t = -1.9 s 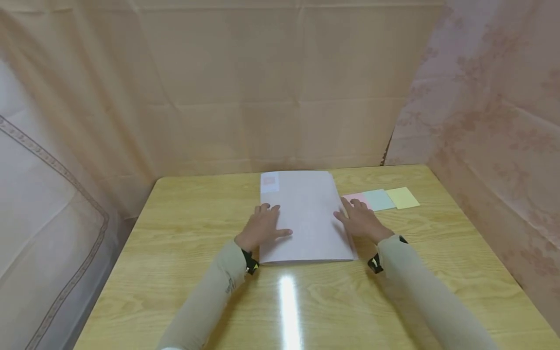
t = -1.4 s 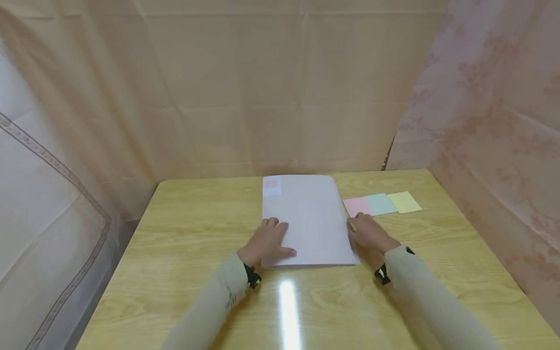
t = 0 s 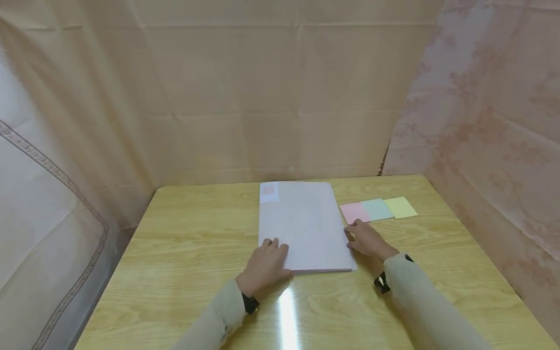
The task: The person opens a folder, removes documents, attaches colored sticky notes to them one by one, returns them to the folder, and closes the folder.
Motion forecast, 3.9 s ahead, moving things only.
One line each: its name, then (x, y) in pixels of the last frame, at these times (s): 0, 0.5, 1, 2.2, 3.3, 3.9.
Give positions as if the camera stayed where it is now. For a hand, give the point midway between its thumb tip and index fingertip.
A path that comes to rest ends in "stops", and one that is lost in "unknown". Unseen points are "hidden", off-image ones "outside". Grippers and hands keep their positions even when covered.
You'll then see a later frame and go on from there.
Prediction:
white folder with metal clip: (301, 226) (300, 222) (297, 215) (260, 225) stops
left hand: (288, 266) (283, 264) (279, 255) (244, 240) (187, 225) (175, 237)
right hand: (347, 238) (346, 234) (337, 239) (330, 242) (326, 240) (326, 240)

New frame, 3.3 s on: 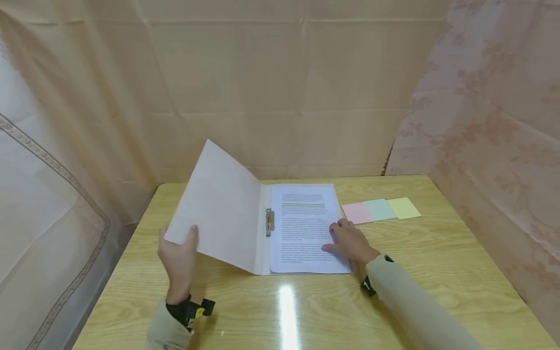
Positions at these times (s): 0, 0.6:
left hand: (188, 222) (176, 234)

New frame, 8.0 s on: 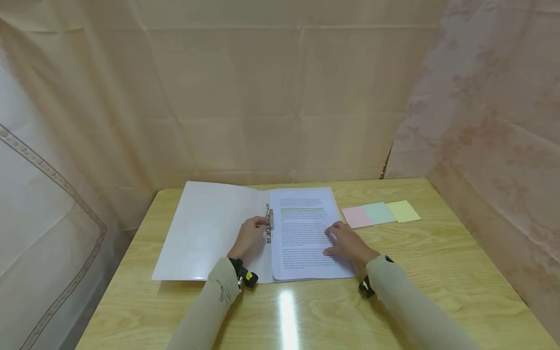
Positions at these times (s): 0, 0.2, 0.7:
right hand: (325, 243) (326, 241) (332, 233)

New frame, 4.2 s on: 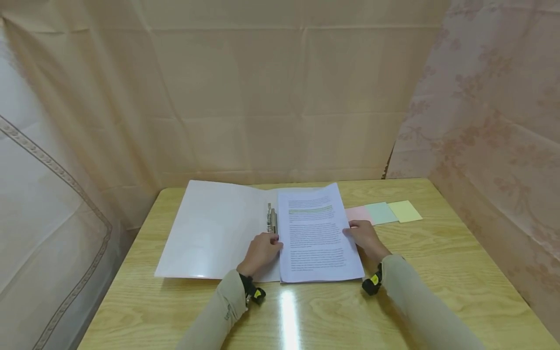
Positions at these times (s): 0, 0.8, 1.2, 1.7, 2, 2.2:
left hand: (282, 241) (280, 241) (274, 239) (245, 233) (221, 232) (205, 230)

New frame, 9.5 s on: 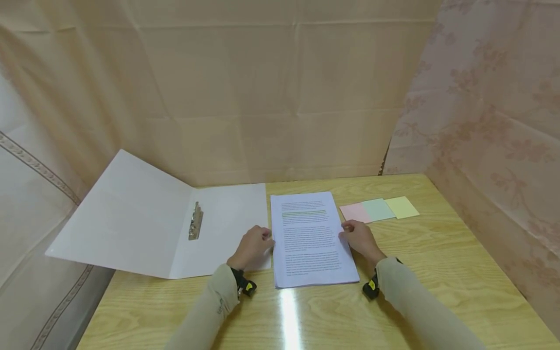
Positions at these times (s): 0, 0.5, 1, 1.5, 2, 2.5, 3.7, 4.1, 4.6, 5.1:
right hand: (342, 230) (338, 236) (338, 236) (341, 231) (351, 218) (350, 218) (354, 220) (354, 226) (356, 225) (364, 213)

